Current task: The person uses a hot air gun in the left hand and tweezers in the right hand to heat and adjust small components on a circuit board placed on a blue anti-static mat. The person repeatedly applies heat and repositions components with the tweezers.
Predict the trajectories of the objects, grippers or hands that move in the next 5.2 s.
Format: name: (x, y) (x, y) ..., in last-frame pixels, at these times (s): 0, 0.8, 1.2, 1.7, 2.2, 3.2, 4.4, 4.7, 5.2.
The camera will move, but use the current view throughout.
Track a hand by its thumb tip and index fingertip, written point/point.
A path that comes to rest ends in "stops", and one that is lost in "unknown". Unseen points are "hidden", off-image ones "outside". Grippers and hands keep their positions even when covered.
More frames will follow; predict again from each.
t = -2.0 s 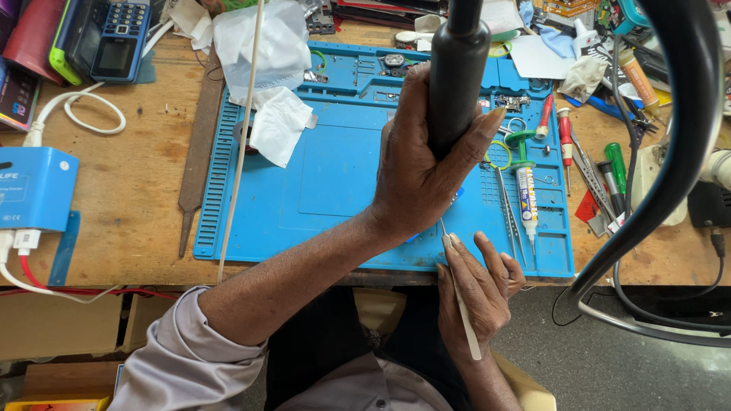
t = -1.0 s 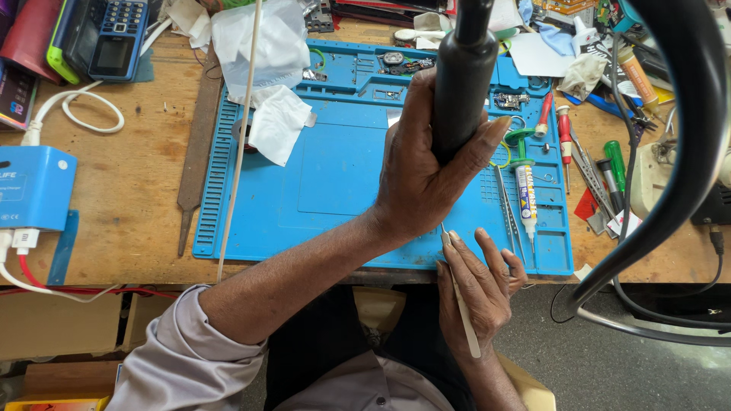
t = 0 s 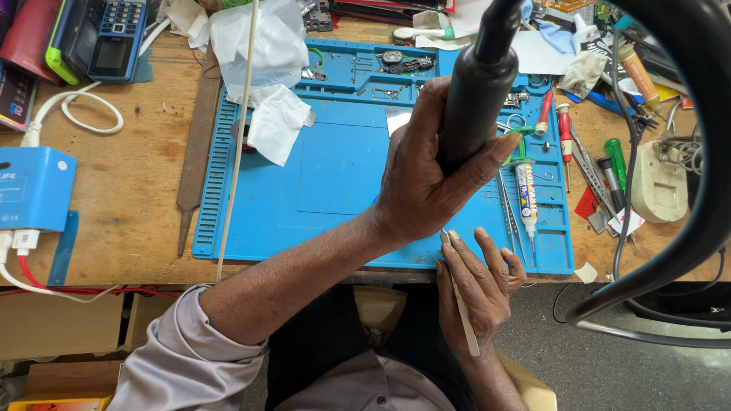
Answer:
silver metal tweezers: (459, 292) (461, 288) (466, 287) (459, 287) (449, 285) stops

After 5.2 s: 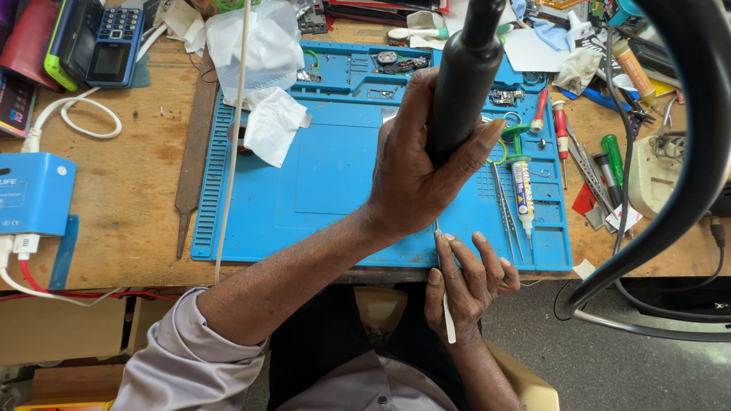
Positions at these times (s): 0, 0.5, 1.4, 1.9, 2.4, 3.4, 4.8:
silver metal tweezers: (443, 282) (443, 282) (472, 285) (466, 285) stops
right hand: (437, 267)/(441, 238) (437, 268)/(440, 239) (460, 271)/(469, 254) (452, 271)/(458, 261) (446, 270)/(452, 261) (450, 270)/(455, 261) (446, 269)/(445, 263)

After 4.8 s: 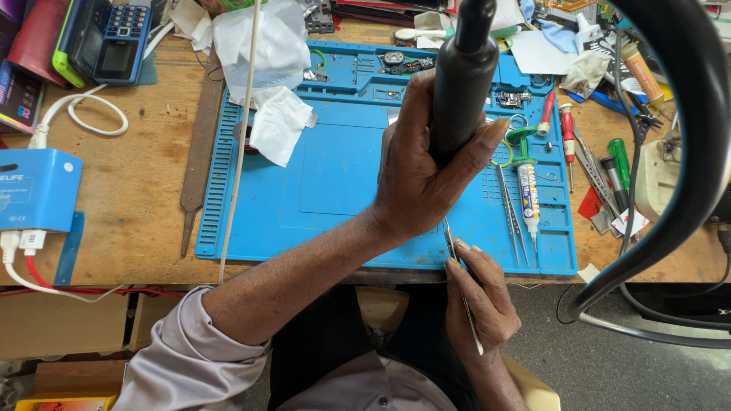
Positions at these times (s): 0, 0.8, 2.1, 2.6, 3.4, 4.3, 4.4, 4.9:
silver metal tweezers: (463, 287) (491, 288) (485, 288) (485, 288) (476, 286) (473, 285) stops
right hand: (448, 270)/(447, 264) (475, 274)/(486, 262) (468, 273)/(479, 264) (467, 272)/(478, 263) (456, 264)/(466, 253) (454, 266)/(461, 253) stops

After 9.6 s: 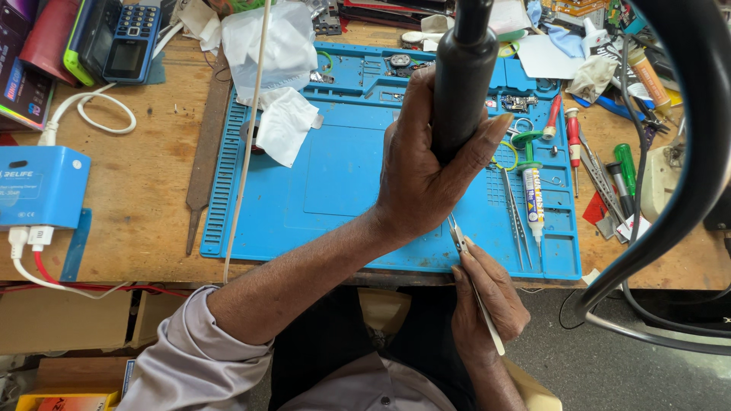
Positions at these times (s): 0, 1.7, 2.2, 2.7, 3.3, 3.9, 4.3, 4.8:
silver metal tweezers: (475, 284) (476, 284) (476, 284) (476, 285) (464, 285) (458, 284) (458, 284) (468, 290)
right hand: (457, 269)/(464, 256) (458, 269)/(465, 256) (458, 269)/(465, 256) (457, 269)/(464, 257) (455, 281)/(459, 258) (452, 279)/(454, 255) (449, 280)/(449, 260) (457, 278)/(461, 257)

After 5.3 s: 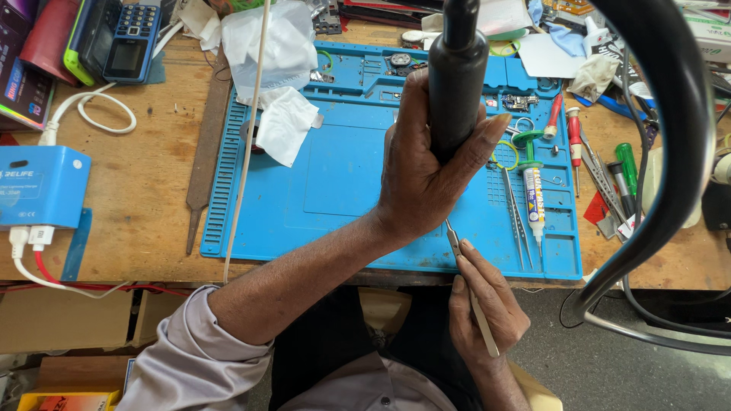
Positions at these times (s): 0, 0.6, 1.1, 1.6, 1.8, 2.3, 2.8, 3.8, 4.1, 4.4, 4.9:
silver metal tweezers: (471, 288) (480, 287) (476, 287) (475, 287) (475, 286) (475, 286) (496, 290) (475, 287) (470, 287) stops
right hand: (459, 275)/(462, 259) (473, 280)/(477, 263) (466, 275)/(470, 260) (464, 274)/(467, 260) (465, 274)/(467, 260) (467, 276)/(468, 266) (482, 284)/(486, 268) (466, 278)/(472, 262) (463, 279)/(468, 262) stops

